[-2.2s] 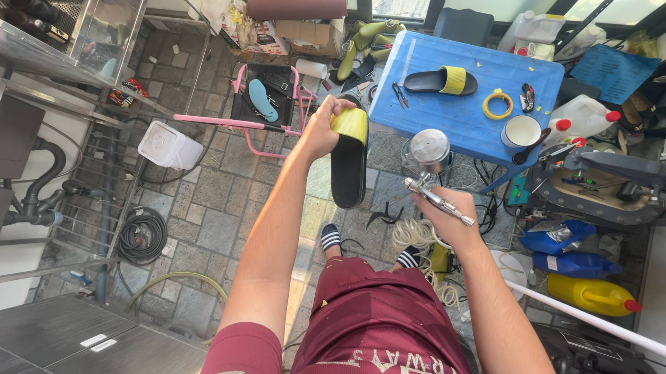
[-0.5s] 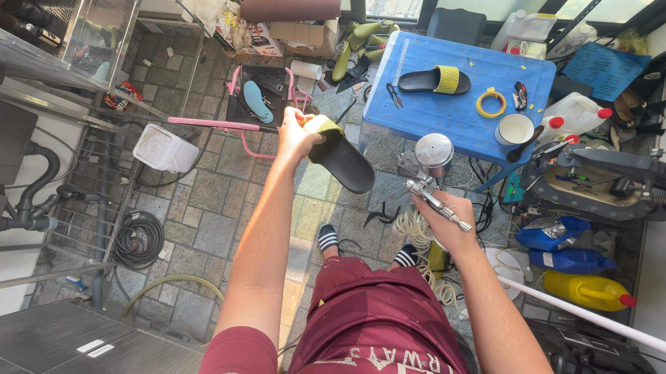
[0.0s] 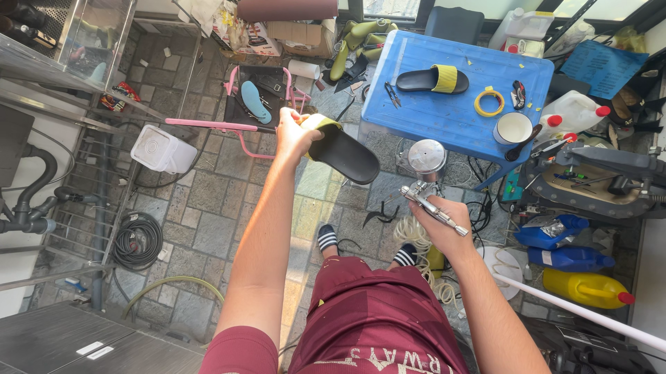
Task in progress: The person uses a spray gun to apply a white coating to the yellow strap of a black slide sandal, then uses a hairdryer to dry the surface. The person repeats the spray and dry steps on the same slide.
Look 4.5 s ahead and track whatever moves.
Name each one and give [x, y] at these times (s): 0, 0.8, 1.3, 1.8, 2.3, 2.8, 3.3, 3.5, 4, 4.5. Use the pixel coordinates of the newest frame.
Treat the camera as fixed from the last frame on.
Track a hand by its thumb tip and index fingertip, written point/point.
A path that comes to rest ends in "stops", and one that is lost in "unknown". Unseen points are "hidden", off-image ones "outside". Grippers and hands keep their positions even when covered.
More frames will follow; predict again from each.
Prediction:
metal spray gun with cup: [427, 187] [428, 186] [448, 177] [439, 178] [436, 181] [453, 172] [432, 195] [436, 189] [446, 180] [433, 199]
left hand: [321, 135]/[297, 118] [322, 138]/[297, 124] [324, 139]/[302, 128] [326, 139]/[306, 130] [326, 139]/[306, 133] [327, 141]/[307, 130] [323, 134]/[308, 115] [323, 134]/[308, 116] [324, 135]/[308, 117] [319, 129]/[314, 111]
right hand: [412, 206]/[419, 212] [411, 203]/[413, 207] [427, 190]/[431, 193] [422, 196]/[424, 197] [418, 197]/[420, 194] [433, 188]/[435, 192] [420, 216]/[423, 216] [424, 209]/[429, 214] [430, 197]/[435, 200] [420, 222]/[427, 226]

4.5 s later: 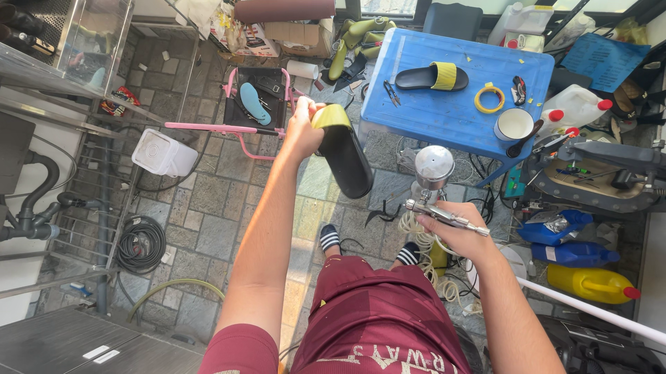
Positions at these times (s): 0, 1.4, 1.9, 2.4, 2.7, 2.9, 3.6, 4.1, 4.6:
black slide sandal with yellow strap: [343, 152] [345, 157] [345, 157] [355, 169] [358, 170] [361, 174] [364, 176] [396, 194] [461, 211]
metal spray gun with cup: [433, 197] [417, 189] [411, 197] [434, 176] [444, 171] [444, 171] [464, 199] [568, 321] outside
left hand: [318, 129]/[312, 112] [332, 138]/[327, 117] [333, 142]/[330, 121] [342, 163]/[355, 157] [354, 178]/[361, 171] [358, 180]/[366, 173] [350, 162]/[352, 134] [392, 181]/[402, 154] [461, 196]/[484, 172]
right hand: [420, 220]/[428, 225] [406, 209]/[416, 217] [403, 216]/[412, 221] [419, 195]/[425, 200] [428, 186]/[434, 189] [432, 186]/[434, 189] [442, 215]/[447, 208] [512, 302]/[520, 306] outside

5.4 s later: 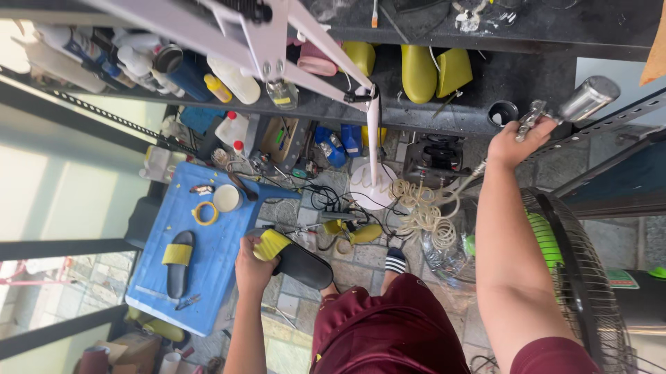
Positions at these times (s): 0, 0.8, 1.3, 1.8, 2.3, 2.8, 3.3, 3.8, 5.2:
black slide sandal with yellow strap: [292, 260] [283, 240] [285, 245] [288, 247] [290, 253] [290, 248] [285, 286] [266, 284] [251, 242]
metal spray gun with cup: [552, 112] [570, 111] [562, 112] [552, 110] [549, 109] [582, 128] hidden hidden hidden
left hand: [279, 257]/[255, 241] [270, 241]/[249, 225] [272, 245]/[251, 233] [275, 248]/[255, 236] [277, 253]/[258, 243] [278, 248]/[257, 238] [273, 295]/[250, 295] [258, 298]/[240, 305] [230, 284]/[246, 281]
right hand: [518, 127]/[542, 112] [540, 123]/[548, 127] [535, 133]/[552, 129] [512, 133]/[534, 136] [502, 131]/[518, 131] [483, 155]/[527, 157] [433, 217]/[459, 198] [405, 279]/[424, 258] [324, 266]/[334, 247]

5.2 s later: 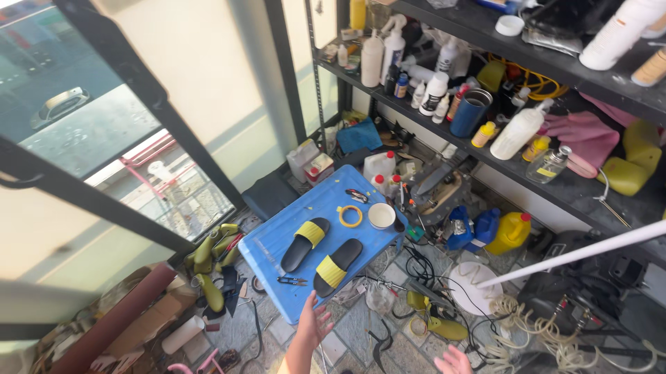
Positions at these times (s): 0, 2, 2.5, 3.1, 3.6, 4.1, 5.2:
pink and white hairdryer: hidden hidden hidden [582, 10] [573, 103] [625, 286] outside
left hand: [313, 289]/[318, 297] [282, 268]/[288, 269] [272, 243]/[280, 244] [353, 166]/[364, 161] [467, 55]/[472, 43] [502, 211]/[495, 250] [411, 309]/[414, 317]

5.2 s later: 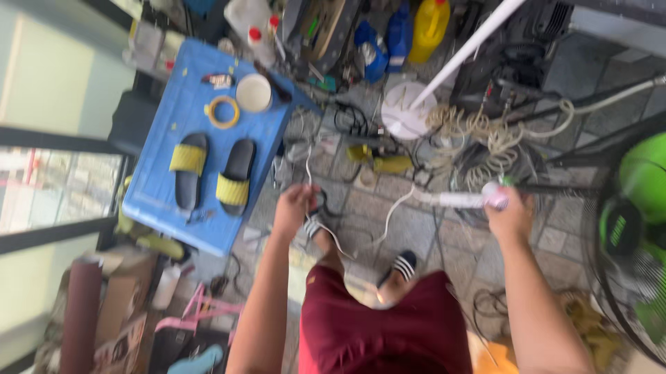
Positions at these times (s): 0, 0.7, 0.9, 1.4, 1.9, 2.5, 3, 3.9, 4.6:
pink and white hairdryer: [486, 196] [432, 163] stops
grey power strip: [368, 141] [368, 141] [368, 141] [368, 141] [368, 141] [381, 155] [386, 158] [376, 166] [368, 168]
left hand: [308, 183]/[316, 187] [352, 187]/[348, 188] [378, 192]/[375, 190] [366, 200]/[365, 182] [373, 171]/[365, 167] [378, 158]/[372, 158] [382, 159]/[369, 159] [374, 164]/[363, 159] [364, 168]/[354, 154]
right hand: [485, 199]/[501, 186] [436, 170]/[440, 156] [422, 167]/[423, 154] [394, 151]/[385, 161] [401, 155]/[392, 162] [393, 150]/[392, 154] [394, 147]/[394, 143] [379, 153]/[380, 153] [380, 159]/[382, 154]

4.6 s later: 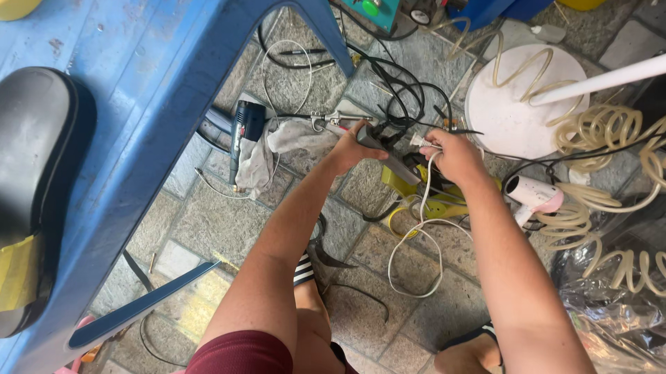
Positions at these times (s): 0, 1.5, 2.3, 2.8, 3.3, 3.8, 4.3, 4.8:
black slide sandal with yellow strap: [29, 199] [29, 199] [29, 199] [29, 199] [49, 138] hidden hidden hidden
pink and white hairdryer: [533, 196] [533, 196] [494, 217] [489, 198] [406, 226] hidden hidden hidden
grey power strip: [390, 159] [381, 158] [380, 149] [190, 108] [190, 108] hidden hidden hidden
left hand: [385, 159]/[374, 125] [388, 157]/[376, 127] [368, 127]/[348, 122] [183, 231]/[192, 203] [38, 177]/[56, 169] unknown
right hand: [421, 152]/[428, 143] [401, 155]/[404, 153] [462, 234]/[483, 236] [483, 213]/[506, 226] [453, 272]/[510, 256] unknown

